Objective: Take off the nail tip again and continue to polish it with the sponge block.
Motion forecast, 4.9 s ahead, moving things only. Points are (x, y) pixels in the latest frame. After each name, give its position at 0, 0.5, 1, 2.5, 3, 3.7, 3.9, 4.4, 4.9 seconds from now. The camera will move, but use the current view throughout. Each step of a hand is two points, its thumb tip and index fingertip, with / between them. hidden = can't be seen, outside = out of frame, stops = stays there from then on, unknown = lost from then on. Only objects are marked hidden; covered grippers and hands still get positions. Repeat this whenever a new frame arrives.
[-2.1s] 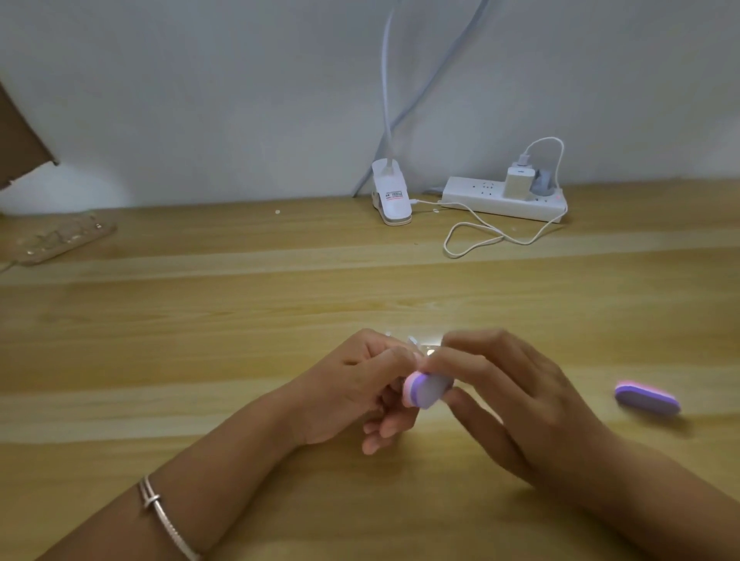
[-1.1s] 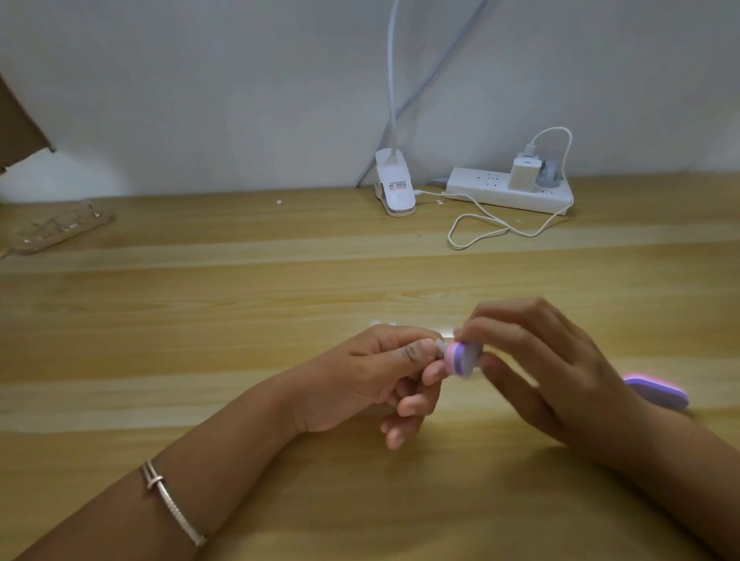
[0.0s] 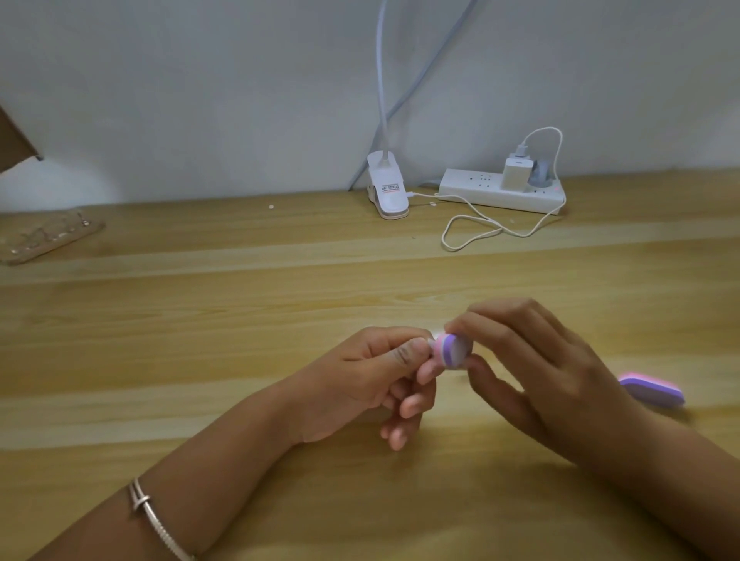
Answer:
small purple and pink sponge block: (452, 350) (441, 368) (471, 308) hidden (512, 344) (523, 347) (516, 330) (493, 317) (460, 334)
nail tip on metal peg: (434, 340) (434, 344) (415, 294) (434, 343) (433, 347) (433, 347) hidden hidden hidden
nail tip on metal peg: hidden hidden (464, 347) (464, 347) (463, 348) (457, 346) (443, 338) (443, 332) hidden
left hand: (437, 340)/(426, 384) (436, 341)/(439, 378) (412, 301)/(417, 294) (444, 356)/(432, 336) (444, 356)/(433, 335) (462, 347)/(458, 341) (436, 341)/(445, 339) (440, 330)/(448, 333) (435, 333)/(443, 326)
right hand: (473, 339)/(457, 324) (467, 348)/(453, 329) (481, 322)/(476, 306) (519, 340)/(505, 337) (462, 337)/(474, 336) (461, 353)/(465, 348) (490, 334)/(470, 325) (470, 341)/(484, 304) (466, 341)/(468, 326)

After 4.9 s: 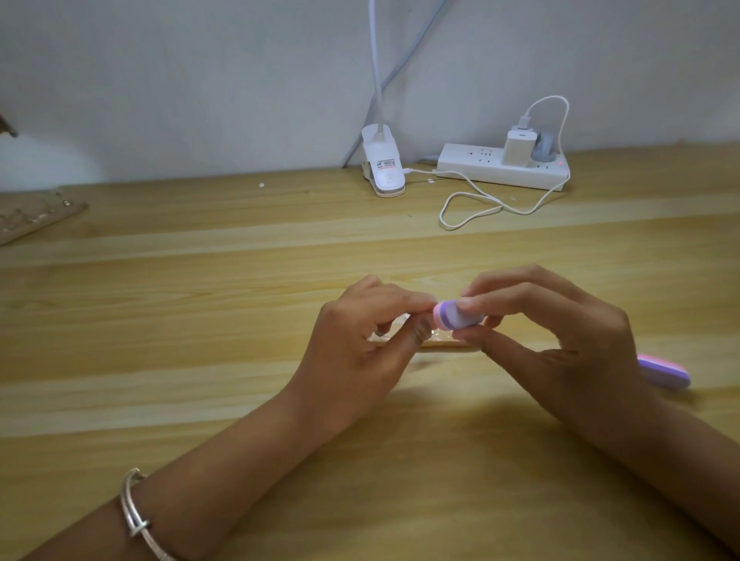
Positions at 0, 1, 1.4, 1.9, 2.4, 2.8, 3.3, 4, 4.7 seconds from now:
small purple and pink sponge block: (457, 315) (443, 325) (456, 309) (450, 326) (451, 332) (466, 309) (444, 357) (464, 319) (451, 344)
nail tip on metal peg: hidden hidden hidden hidden hidden (429, 327) (436, 333) (439, 341) hidden
left hand: (431, 314)/(440, 306) (428, 319)/(436, 306) (432, 310)/(434, 306) (437, 318)/(443, 317) (435, 320)/(449, 325) (428, 323)/(436, 353) (427, 333)/(432, 368) (433, 331)/(444, 333) (440, 334)/(449, 322)
right hand: (463, 322)/(466, 306) (462, 319)/(455, 316) (470, 308)/(464, 308) (470, 317)/(464, 311) (483, 320)/(468, 311) (491, 309)/(480, 299) (475, 339)/(459, 336) (486, 319)/(474, 313) (479, 328)/(453, 333)

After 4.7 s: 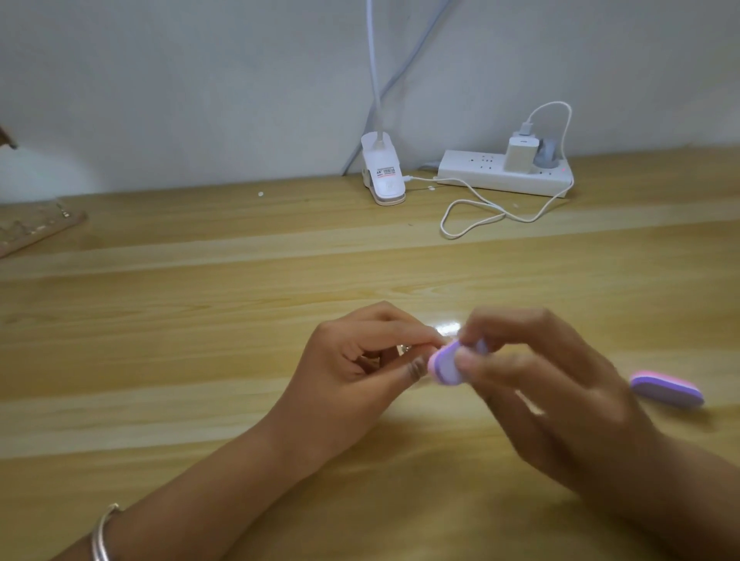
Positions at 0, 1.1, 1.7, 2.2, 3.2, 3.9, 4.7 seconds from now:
small purple and pink sponge block: (452, 362) (433, 373) (444, 353) (436, 366) (466, 331) (441, 363) (474, 312)
right hand: (481, 346)/(454, 350) (478, 343)/(455, 355) (482, 330)/(463, 339) (472, 339)/(465, 354) (503, 324)/(481, 324) (473, 349)/(459, 347) (499, 315)/(486, 313)

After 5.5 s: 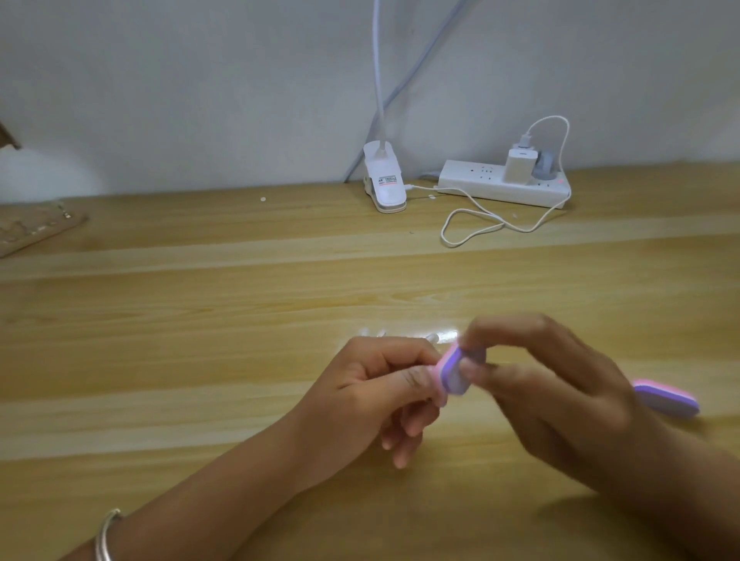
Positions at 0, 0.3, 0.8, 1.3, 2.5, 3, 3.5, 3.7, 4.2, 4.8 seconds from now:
small purple and pink sponge block: (457, 368) (439, 393) (510, 292) hidden hidden (515, 324) stops
nail tip on metal peg: (432, 338) (432, 338) (432, 338) (432, 338) (432, 338) (432, 338) (432, 338) (432, 338) (428, 346) (488, 268)
nail tip on metal peg: hidden hidden (447, 362) (456, 363) (451, 359) (458, 337) (456, 347) (456, 344) (457, 346) (501, 307)
clear amber stand with frosted nail tips: (454, 363) (454, 363) (454, 363) (454, 363) (454, 363) (454, 363) (454, 363) (454, 363) (419, 356) (474, 280)
left hand: (442, 371)/(446, 401) (434, 369)/(434, 401) (443, 366)/(451, 389) (452, 370)/(460, 365) (443, 361)/(459, 351) (387, 307)/(404, 304) (405, 332)/(404, 296) (409, 343)/(409, 304) (408, 366)/(407, 331) (453, 317)/(458, 285)
right hand: (495, 350)/(465, 351) (485, 368)/(452, 374) (529, 302)/(521, 299) (460, 379)/(451, 350) (454, 376)/(445, 350) (470, 345)/(463, 328) (463, 356)/(456, 338) (457, 358)/(453, 336) (454, 366)/(445, 331) (498, 335)/(507, 319)

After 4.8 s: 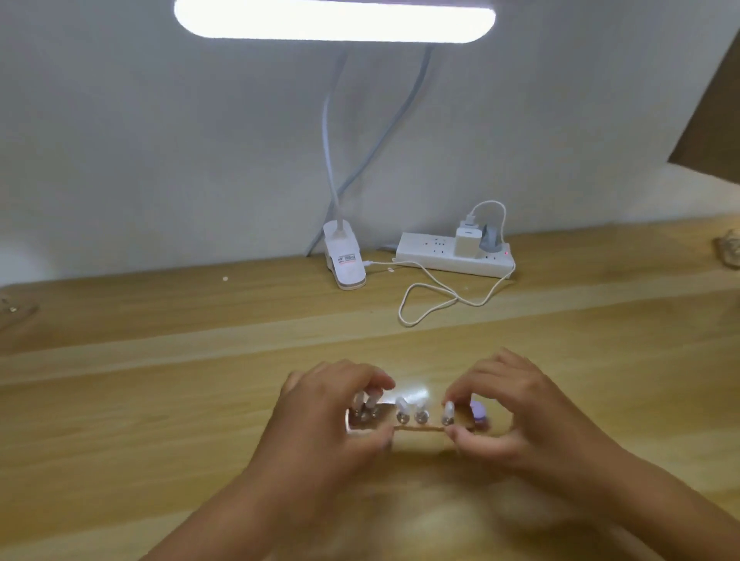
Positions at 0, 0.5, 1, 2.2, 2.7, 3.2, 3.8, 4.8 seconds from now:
small purple and pink sponge block: (478, 412) (478, 412) (478, 412) (478, 412) (454, 416) hidden hidden (421, 392)
nail tip on metal peg: (422, 411) (689, 301) hidden hidden hidden hidden hidden hidden
nail tip on metal peg: (449, 413) (700, 321) hidden hidden hidden hidden hidden hidden
clear amber stand with frosted nail tips: (410, 419) (677, 304) (718, 264) (727, 236) hidden hidden hidden hidden
clear amber stand with glossy nail tips: (12, 315) (12, 315) (12, 315) (12, 315) (12, 315) (12, 315) hidden (385, 447)
left hand: (403, 431)/(407, 393) (639, 371)/(649, 341) (705, 345)/(684, 327) (670, 327)/(671, 319) (278, 383)/(292, 392) unknown
right hand: (450, 437)/(456, 423) (684, 334)/(704, 337) (707, 280)/(732, 289) (695, 262)/(709, 240) (451, 450)/(429, 413) unknown

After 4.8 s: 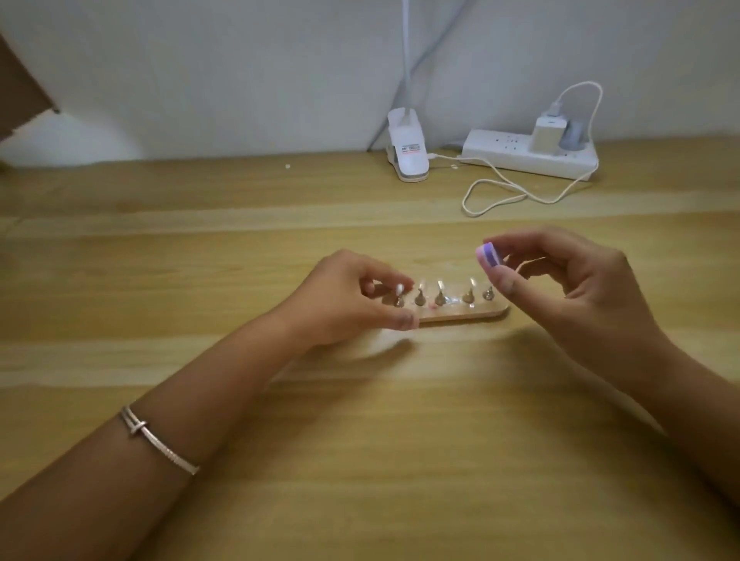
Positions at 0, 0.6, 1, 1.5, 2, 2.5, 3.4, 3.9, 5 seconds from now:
small purple and pink sponge block: (489, 256) (479, 298) (459, 320) (461, 321) (461, 324) (447, 347) (462, 327) (458, 319) (477, 298)
clear nail tip on metal peg: (399, 296) (433, 315) (441, 322) (444, 321) (444, 319) (445, 321) (448, 323) (443, 320) (449, 322)
left hand: (417, 322)/(417, 287) (428, 320)/(432, 314) (445, 331)/(457, 323) (439, 328)/(453, 329) (442, 330)/(454, 337) (442, 329)/(463, 331) (439, 326)/(452, 335) (438, 322)/(444, 336) (442, 324)/(442, 337)
right hand: (489, 272)/(483, 247) (482, 314)/(475, 284) (474, 322)/(456, 303) (476, 317)/(462, 304) (481, 318)/(462, 308) (472, 328)/(456, 318) (478, 322)/(464, 311) (469, 320)/(458, 308) (494, 301)/(481, 287)

